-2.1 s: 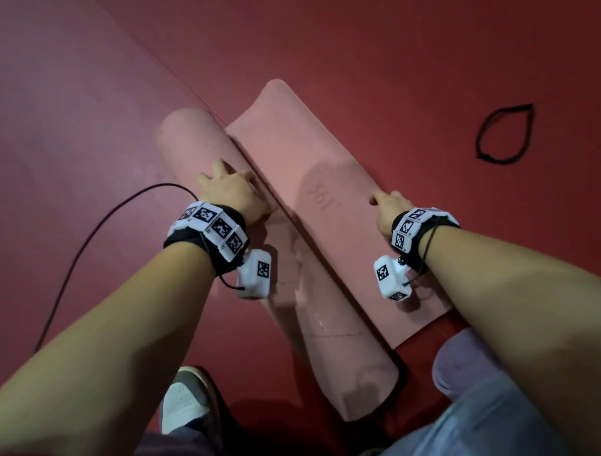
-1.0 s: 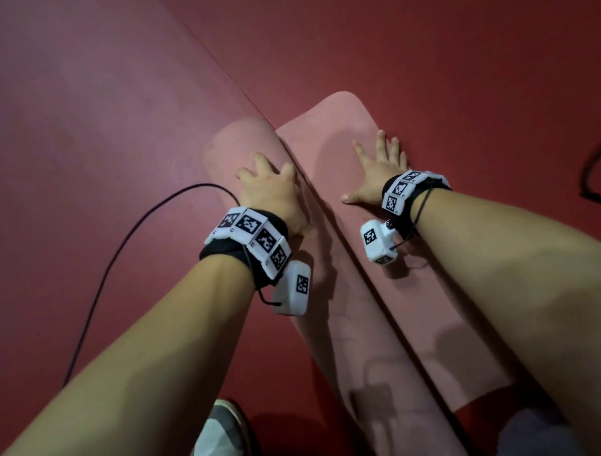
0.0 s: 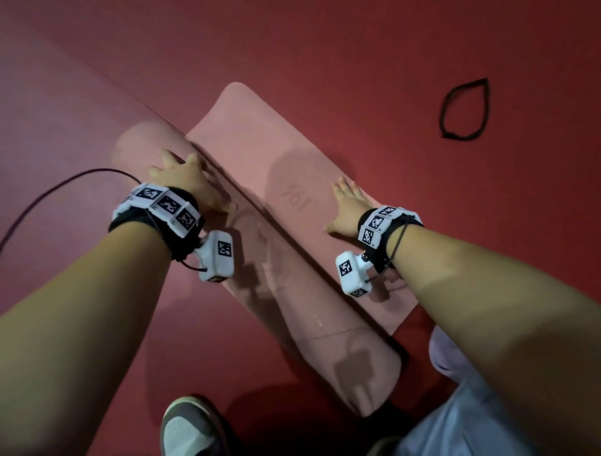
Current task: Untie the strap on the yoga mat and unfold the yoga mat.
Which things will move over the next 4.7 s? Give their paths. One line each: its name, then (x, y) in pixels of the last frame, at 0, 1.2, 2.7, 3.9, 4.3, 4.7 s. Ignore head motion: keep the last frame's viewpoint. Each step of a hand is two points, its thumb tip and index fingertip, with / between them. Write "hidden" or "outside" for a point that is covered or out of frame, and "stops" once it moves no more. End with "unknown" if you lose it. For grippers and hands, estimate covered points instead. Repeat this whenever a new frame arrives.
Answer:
pink yoga mat: (277, 240) (271, 261) (173, 371) (147, 434) (134, 440) (119, 446)
left hand: (234, 209)/(199, 174) (232, 248)/(230, 226) (89, 416)/(46, 378) outside outside outside
right hand: (324, 229)/(336, 180) (291, 263)/(268, 233) (148, 353)/(137, 364) outside/(82, 443) outside outside/(18, 448)

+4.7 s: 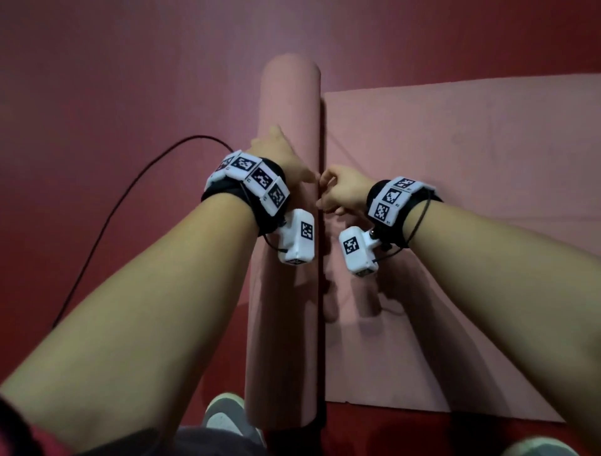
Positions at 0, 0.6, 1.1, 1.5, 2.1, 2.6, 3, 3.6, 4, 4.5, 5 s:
pink yoga mat: (394, 254) (389, 221) (380, 219) (378, 217) (318, 242) (225, 253) (227, 253) (226, 248) (218, 243) (201, 240) (180, 233)
left hand: (316, 179)/(279, 148) (276, 173)/(249, 145) (256, 178)/(232, 148) (253, 234)/(247, 191) (236, 253)/(222, 196) (139, 262)/(142, 236) (139, 278)/(135, 233) (101, 263)/(100, 225) (108, 265)/(73, 234) (97, 268)/(36, 230) (73, 266)/(22, 230)
right hand: (317, 207)/(320, 188) (289, 204)/(308, 196) (261, 204)/(287, 219) (257, 185)/(292, 212) (251, 200)/(256, 223) (183, 222)/(175, 223) (164, 219)/(183, 230) (153, 234)/(158, 225) (137, 243)/(134, 230) (108, 252)/(106, 231) (90, 257)/(81, 233)

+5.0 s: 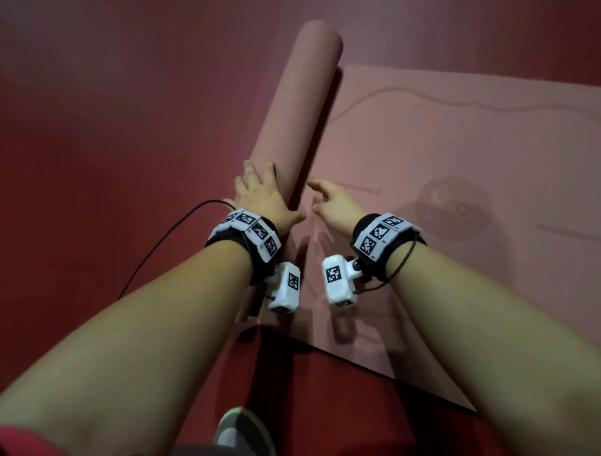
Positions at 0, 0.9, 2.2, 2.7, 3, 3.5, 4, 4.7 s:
pink yoga mat: (441, 212) (398, 195) (322, 165) (232, 171) (225, 162) (192, 145) (196, 146) (192, 150)
left hand: (304, 215)/(267, 166) (240, 205)/(214, 163) (206, 200)/(161, 165) (148, 191)/(137, 177) (128, 180)/(129, 178) (98, 207)/(97, 192) (57, 188)/(64, 185) (87, 194)/(90, 181)
right hand: (316, 210)/(306, 183) (290, 205)/(298, 179) (202, 159)/(233, 177) (206, 181)/(211, 175) (167, 148)/(167, 150) (103, 136)/(128, 129) (101, 143)/(98, 119) (115, 156)/(97, 131)

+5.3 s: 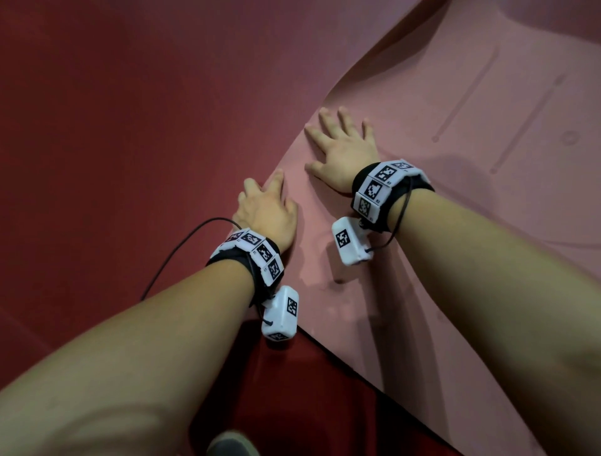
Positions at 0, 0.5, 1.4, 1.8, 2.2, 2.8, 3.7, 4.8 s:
pink yoga mat: (479, 202) (495, 183) (469, 222) (466, 199) (465, 220) (546, 216) (516, 228) outside
left hand: (289, 197)/(279, 170) (301, 184)/(306, 152) (344, 173)/(323, 134) (345, 174)/(323, 135) (344, 174)/(324, 136) (320, 214)/(308, 166) (291, 244)/(277, 187) unknown
right hand: (307, 163)/(308, 122) (329, 140)/(321, 103) (336, 98)/(340, 63) (354, 56)/(383, 16) (345, 69)/(366, 32) (343, 195)/(330, 153) (305, 217)/(287, 173) unknown

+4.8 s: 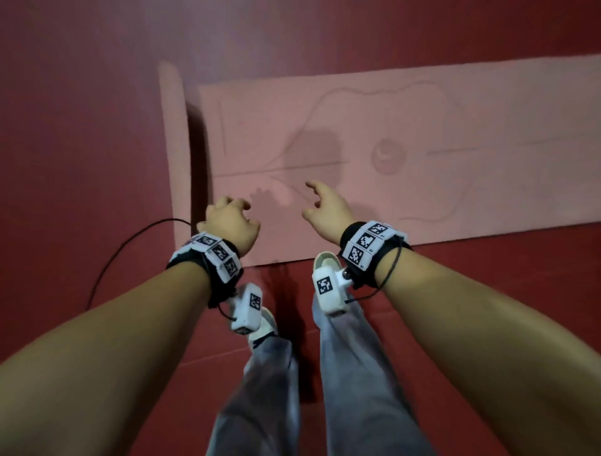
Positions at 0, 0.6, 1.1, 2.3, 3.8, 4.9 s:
left hand: (253, 219)/(248, 205) outside outside outside outside outside
right hand: (305, 211)/(306, 183) outside outside outside outside outside

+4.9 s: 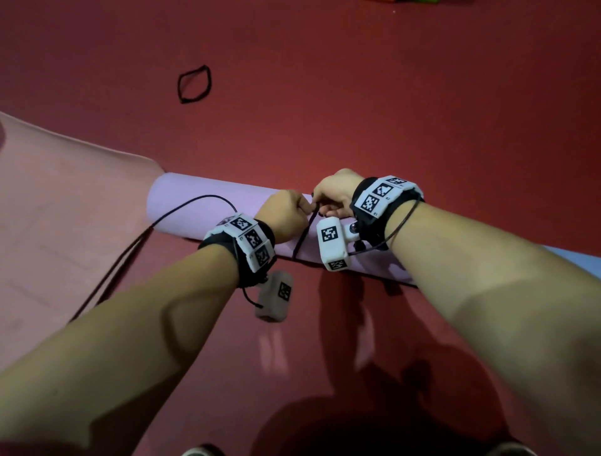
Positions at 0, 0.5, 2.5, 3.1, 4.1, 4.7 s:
purple yoga mat: (296, 228) (295, 234) (291, 197) (306, 209) (320, 222) (316, 224)
black elastic strap loop: (306, 228) (315, 242) (473, 200) (443, 156) (379, 79) (376, 86)
left hand: (302, 213)/(301, 218) (280, 266)/(298, 199) (369, 220)/(378, 149) (381, 255)/(410, 203) (314, 259)/(336, 191) (296, 254)/(327, 187)
right hand: (319, 207)/(316, 210) (317, 215)/(321, 214) (495, 199)/(496, 208) (451, 150)/(448, 152) (392, 101)/(419, 85) (362, 198)/(356, 202)

